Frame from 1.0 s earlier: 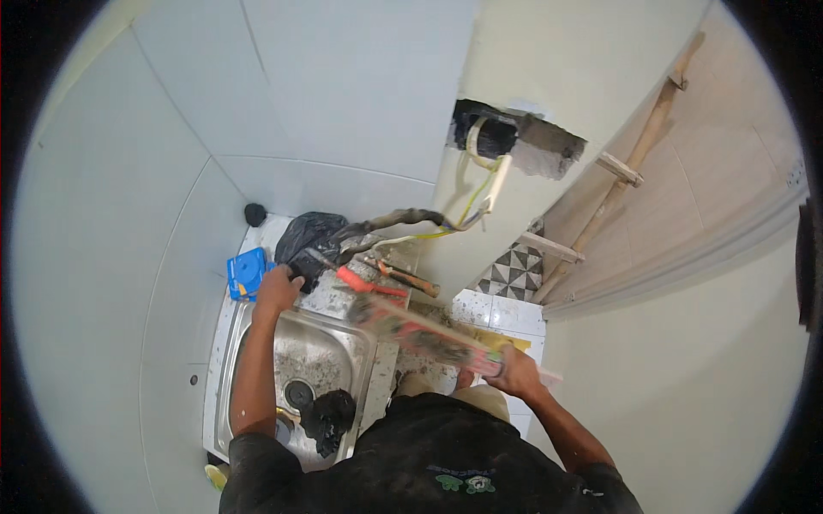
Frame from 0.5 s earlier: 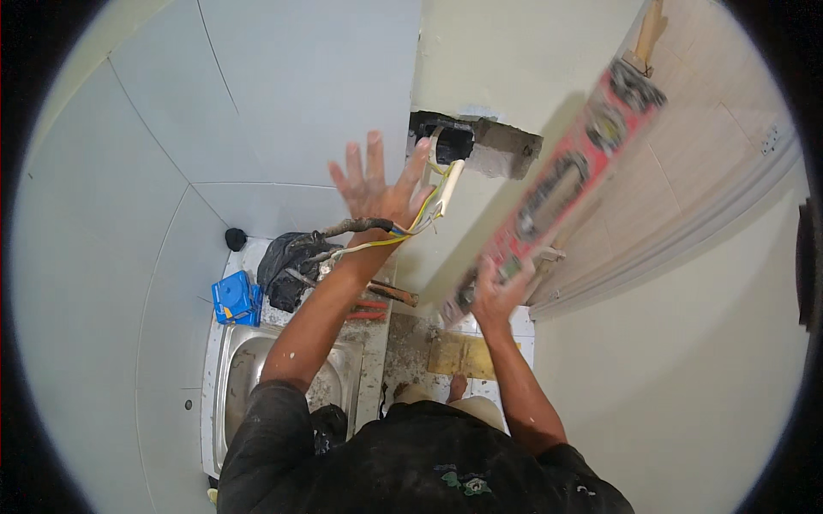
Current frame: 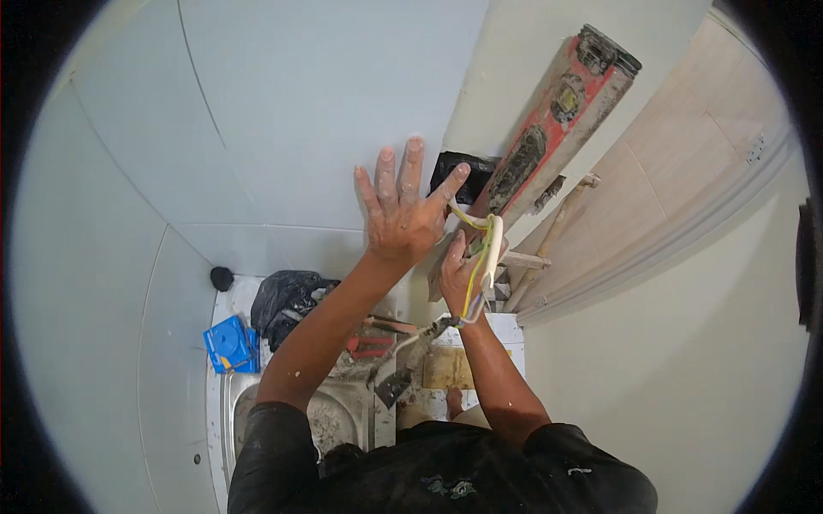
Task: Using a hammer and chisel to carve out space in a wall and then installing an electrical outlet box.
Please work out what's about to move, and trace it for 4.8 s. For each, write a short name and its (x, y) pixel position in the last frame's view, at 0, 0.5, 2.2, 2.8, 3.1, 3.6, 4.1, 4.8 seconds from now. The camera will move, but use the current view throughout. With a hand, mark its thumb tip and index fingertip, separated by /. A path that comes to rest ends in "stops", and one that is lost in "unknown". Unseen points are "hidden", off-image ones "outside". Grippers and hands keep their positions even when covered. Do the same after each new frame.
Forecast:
red spirit level: (527, 157) (539, 176) (575, 256) (582, 257) (573, 258) (531, 313) (442, 351) (379, 327)
electrical cable with taped wire ends: (481, 285) (481, 285) (487, 282) (470, 284) (464, 283) (494, 276) stops
left hand: (440, 196)/(461, 166) (457, 194)/(476, 169) (478, 211)/(425, 187) (449, 192)/(396, 190) (445, 185)/(391, 184) (482, 331)/(474, 324) (604, 448)/(609, 433) outside
right hand: (465, 239)/(489, 224) (467, 246)/(486, 230) (515, 299)/(522, 295) (551, 310)/(554, 297) (547, 309)/(553, 302) (538, 352)/(540, 341) (489, 355)/(487, 342) (356, 314)/(360, 299)

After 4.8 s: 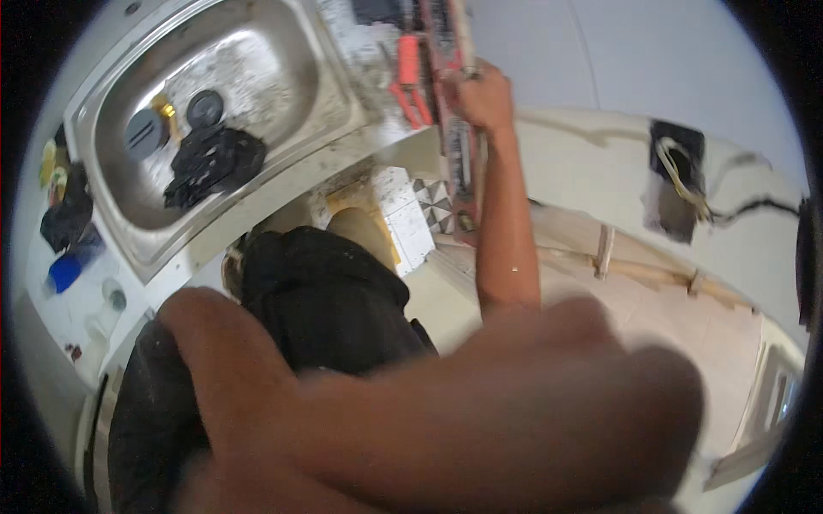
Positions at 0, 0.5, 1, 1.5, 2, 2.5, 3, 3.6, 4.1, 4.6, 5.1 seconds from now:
red spirit level: (453, 105) (434, 31) (447, 28) (440, 27) stops
black electrical outlet box: (676, 154) (676, 154) (676, 154) (676, 154) (667, 160) (665, 163) (661, 174) (646, 157) (668, 195) (652, 210) (628, 211)
electrical cable with taped wire ends: (705, 209) (705, 209) (705, 209) (705, 209) (705, 209) (702, 210) (701, 244) (703, 194) (712, 267) (694, 286) (665, 253)
left hand: outside outside (506, 228)/(499, 195) (636, 127)/(646, 111) (658, 132)/(649, 122) (642, 155)/(657, 149) (656, 147)/(639, 147) (648, 124)/(642, 118) (642, 154)/(642, 127) (622, 215)/(633, 149) (585, 220)/(609, 153)
right hand: (450, 75)/(461, 75) (428, 24)/(441, 14) (438, 34)/(455, 25) (536, 197)/(542, 196) (649, 163)/(648, 169) (652, 164)/(638, 170) (649, 180)/(625, 185) (643, 170)/(654, 148) (661, 225)/(692, 206) (634, 228)/(652, 226) (606, 236)/(629, 228)

